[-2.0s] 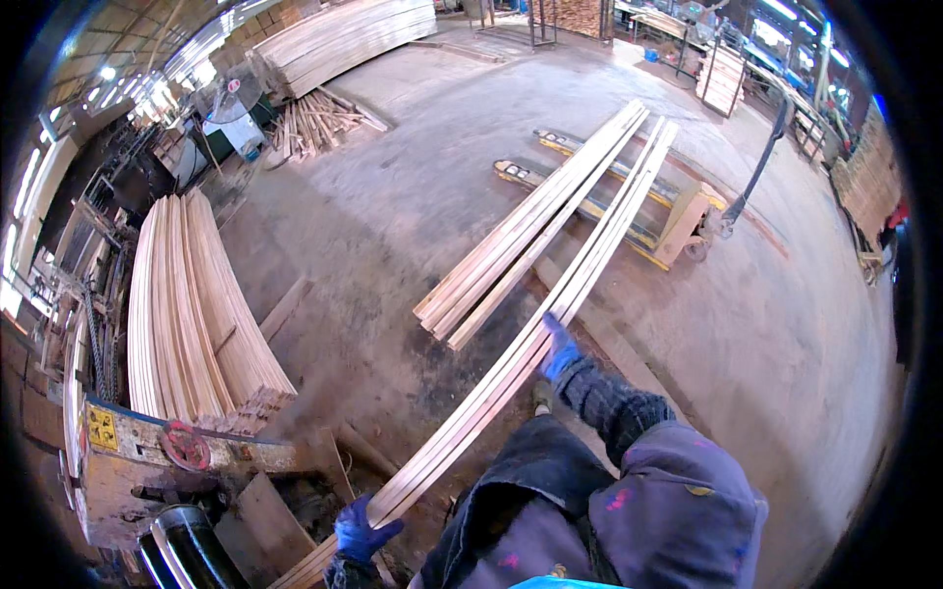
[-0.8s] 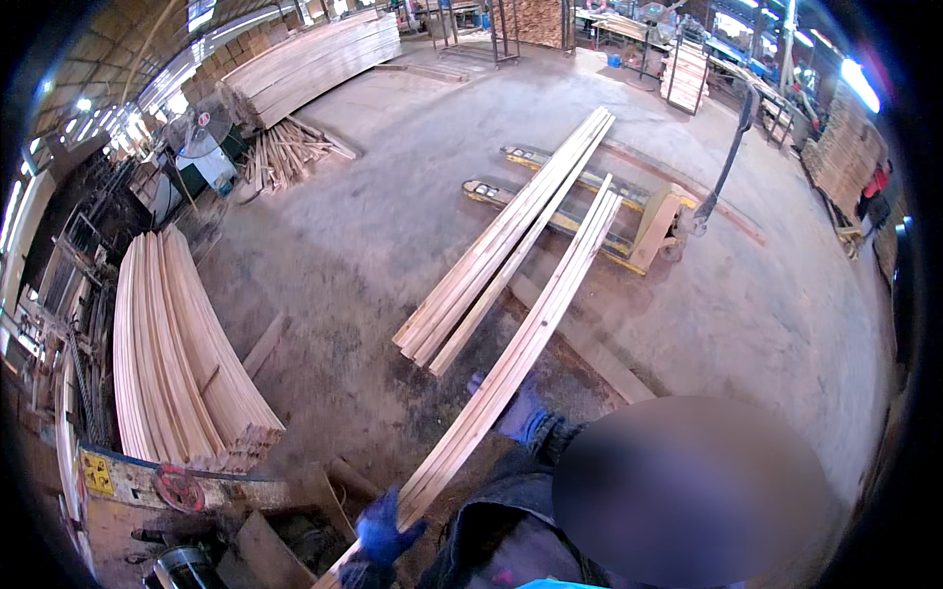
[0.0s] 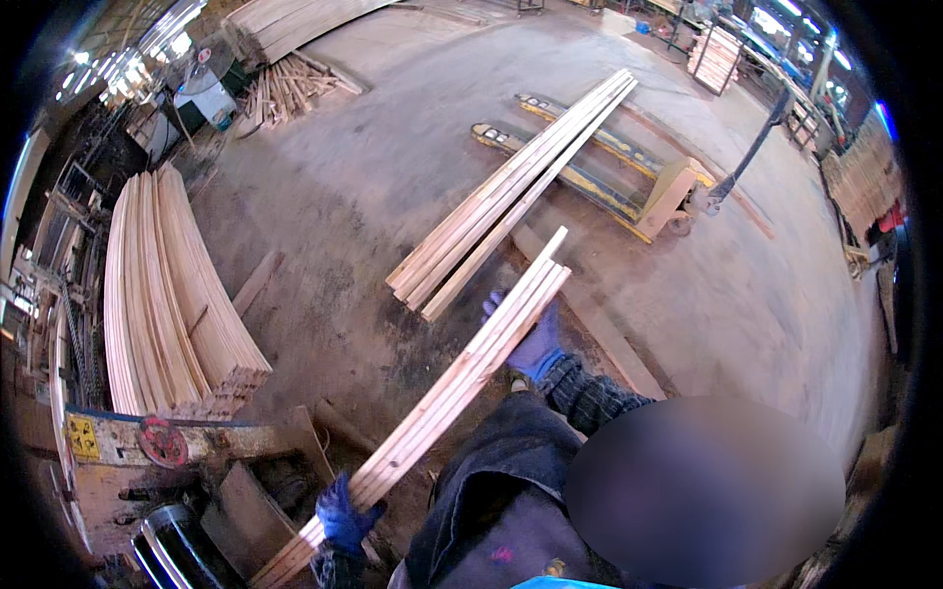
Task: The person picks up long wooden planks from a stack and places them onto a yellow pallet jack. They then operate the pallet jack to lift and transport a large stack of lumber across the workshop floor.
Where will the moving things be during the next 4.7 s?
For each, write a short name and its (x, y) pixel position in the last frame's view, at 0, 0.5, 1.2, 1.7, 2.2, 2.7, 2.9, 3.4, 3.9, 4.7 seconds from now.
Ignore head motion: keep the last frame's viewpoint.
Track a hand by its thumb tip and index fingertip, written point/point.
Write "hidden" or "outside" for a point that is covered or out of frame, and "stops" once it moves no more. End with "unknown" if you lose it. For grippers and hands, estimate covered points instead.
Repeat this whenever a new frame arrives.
bundle of long pale wooden planks: (427, 420) (356, 461) hidden hidden hidden hidden hidden hidden hidden hidden
bundle of long pale wooden planks: (530, 199) (530, 199) (530, 199) (530, 199) (520, 231) (516, 229) (523, 220) (529, 196) (537, 170) (506, 347)
left hand: (387, 508)/(349, 474) (418, 433)/(381, 398) (419, 392)/(415, 380) (424, 321)/(417, 307) (427, 308)/(421, 288) (437, 306)/(431, 289) (461, 311)/(456, 290) (497, 250)/(485, 247) (473, 307)/(451, 294) (405, 498)/(377, 464)
right hand: (557, 294)/(505, 286) (504, 329)/(487, 344) (489, 268)/(503, 275) (463, 280)/(473, 289) (467, 292)/(469, 296) (483, 296)/(484, 303) (491, 294)/(487, 297) (467, 289)/(468, 295) (513, 263)/(493, 278) (568, 243)/(556, 245)

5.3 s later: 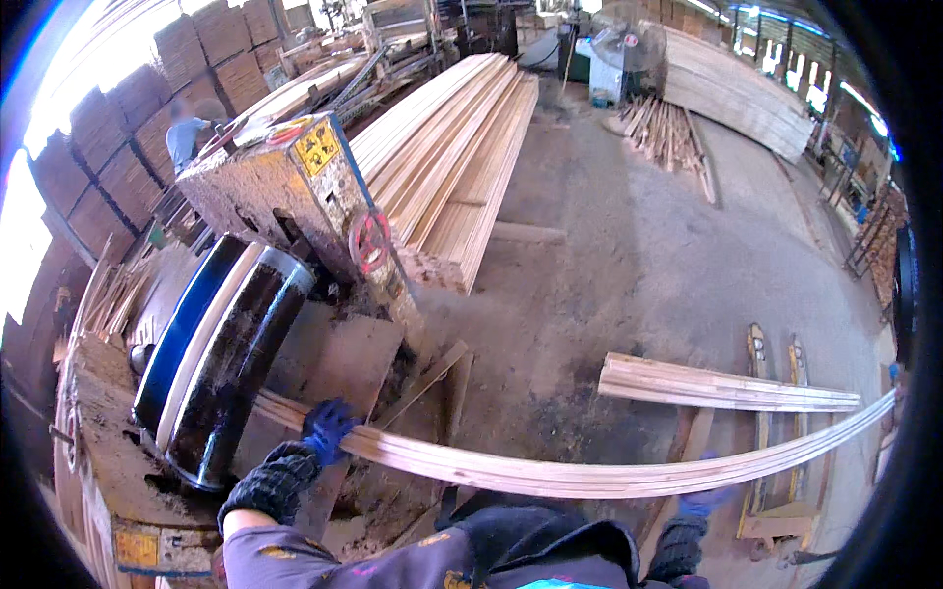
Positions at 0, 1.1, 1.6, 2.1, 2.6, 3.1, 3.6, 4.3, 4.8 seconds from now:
bundle of long pale wooden planks: (589, 482) (600, 484) (607, 475) (568, 471) (569, 471) (569, 465) (562, 482) hidden hidden
left hand: (344, 452)/(351, 424) (409, 465)/(419, 432) (477, 471)/(487, 440) (442, 471)/(456, 427) (478, 473)/(492, 437) (469, 476)/(491, 428) (500, 518)/(526, 485) (539, 450)/(542, 439) (586, 391)/(586, 370)
right hand: (721, 475)/(722, 462) (615, 495)/(613, 460) (516, 482)/(513, 441) (599, 489)/(605, 449) (600, 488)/(613, 449) (641, 484)/(652, 451) (684, 472)/(694, 457) (645, 443)/(637, 442) (617, 427)/(616, 424)

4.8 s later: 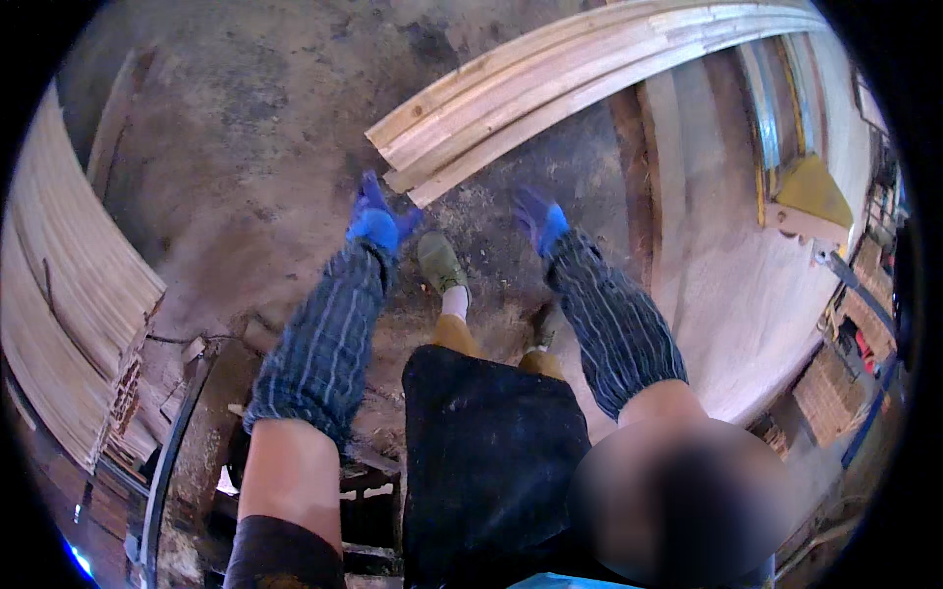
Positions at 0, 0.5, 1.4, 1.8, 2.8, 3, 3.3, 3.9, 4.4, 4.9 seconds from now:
bundle of long pale wooden planks: (626, 77) (602, 105) (671, 158) (671, 154) (829, 308) (770, 361) (663, 463) (554, 490) (538, 529) (559, 563)
left hand: (406, 215)/(367, 179) (405, 200)/(385, 186) (397, 215)/(399, 215) (463, 308)/(457, 303) (627, 505)/(601, 456) outside/(513, 573) outside outside outside outside
right hand: (511, 203)/(505, 190) (496, 175)/(485, 172) (564, 240)/(542, 241) (578, 243)/(545, 230) (647, 467)/(621, 436) (751, 340)/(723, 312) (748, 361)/(732, 342) (770, 487)/(770, 463) (696, 509)/(669, 511) outside/(548, 588)

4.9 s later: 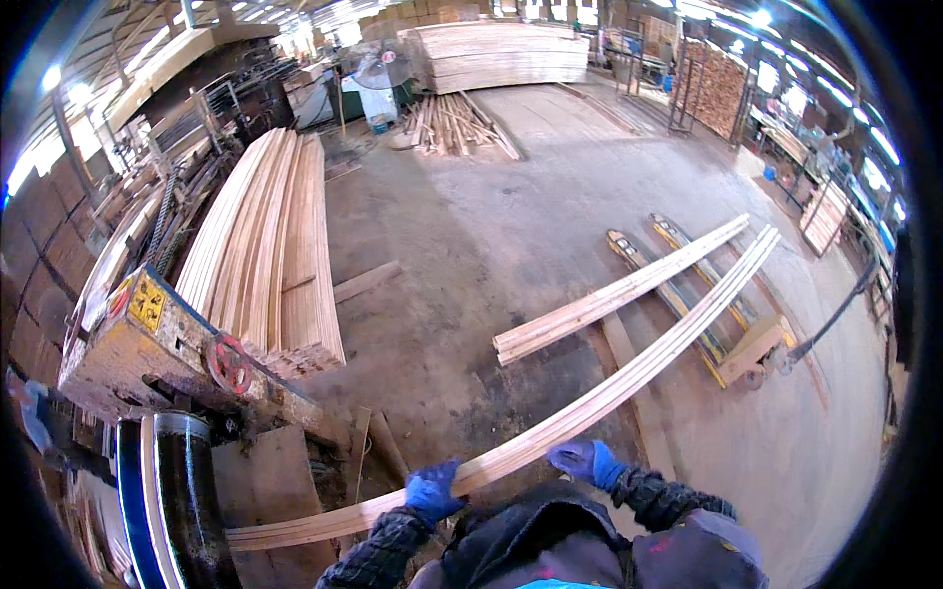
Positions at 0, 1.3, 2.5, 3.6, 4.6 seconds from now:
bundle of long pale wooden planks: (560, 427) (542, 450) (504, 452) hidden hidden
bundle of long pale wooden planks: (634, 290) (634, 290) (634, 290) (634, 290) (576, 333)
left hand: (470, 494)/(462, 464) (381, 532)/(361, 498) (455, 500)/(442, 453) (486, 441)/(485, 434) (506, 348)/(492, 348)
right hand: (560, 461)/(554, 445) (590, 440)/(567, 407) (563, 437)/(547, 401) (570, 382)/(571, 377) (537, 349)/(534, 353)

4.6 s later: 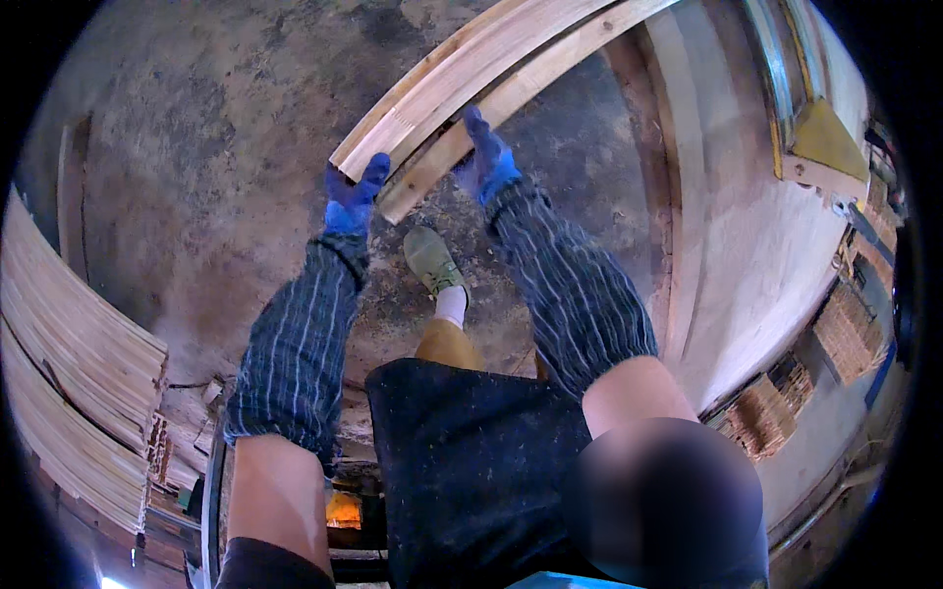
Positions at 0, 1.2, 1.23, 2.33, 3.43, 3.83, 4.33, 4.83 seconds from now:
bundle of long pale wooden planks: (575, 47) (795, 190) (795, 203) (678, 559) (639, 585) outside outside outside
left hand: (385, 162)/(345, 150) (662, 349)/(637, 279) (687, 342)/(659, 267) outside outside (517, 583)/(491, 586) (457, 586)/outside (482, 575)/(463, 588)
right hand: (475, 116)/(463, 113) (633, 329)/(592, 307) (627, 351)/(591, 328) (787, 410)/(754, 368) (693, 541)/(661, 537) (583, 584)/(586, 573) (621, 551)/(598, 585) (539, 582)/outside

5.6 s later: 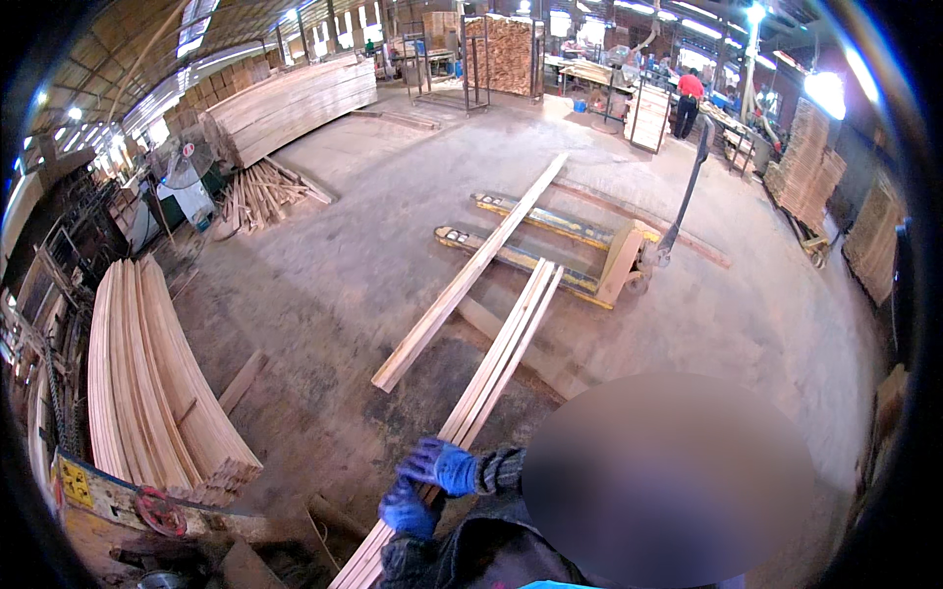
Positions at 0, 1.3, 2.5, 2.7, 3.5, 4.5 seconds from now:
bundle of long pale wooden planks: (457, 434) (407, 572) hidden hidden hidden hidden
bundle of long pale wooden planks: (483, 256) (483, 256) (483, 256) (430, 329) (472, 318) (472, 263)
single thin wooden plank: hidden hidden hidden hidden (465, 318) (473, 260)
left hand: (446, 499)/(417, 470) (384, 588)/(370, 577) (376, 409)/(376, 410) (383, 387)/(378, 390) (435, 370)/(431, 367) (405, 388)/(396, 392)
right hand: (431, 481)/(398, 467) (474, 389)/(474, 361) (422, 360)/(426, 366) (410, 355)/(419, 358) (438, 363)/(440, 370) (490, 317)/(466, 329)

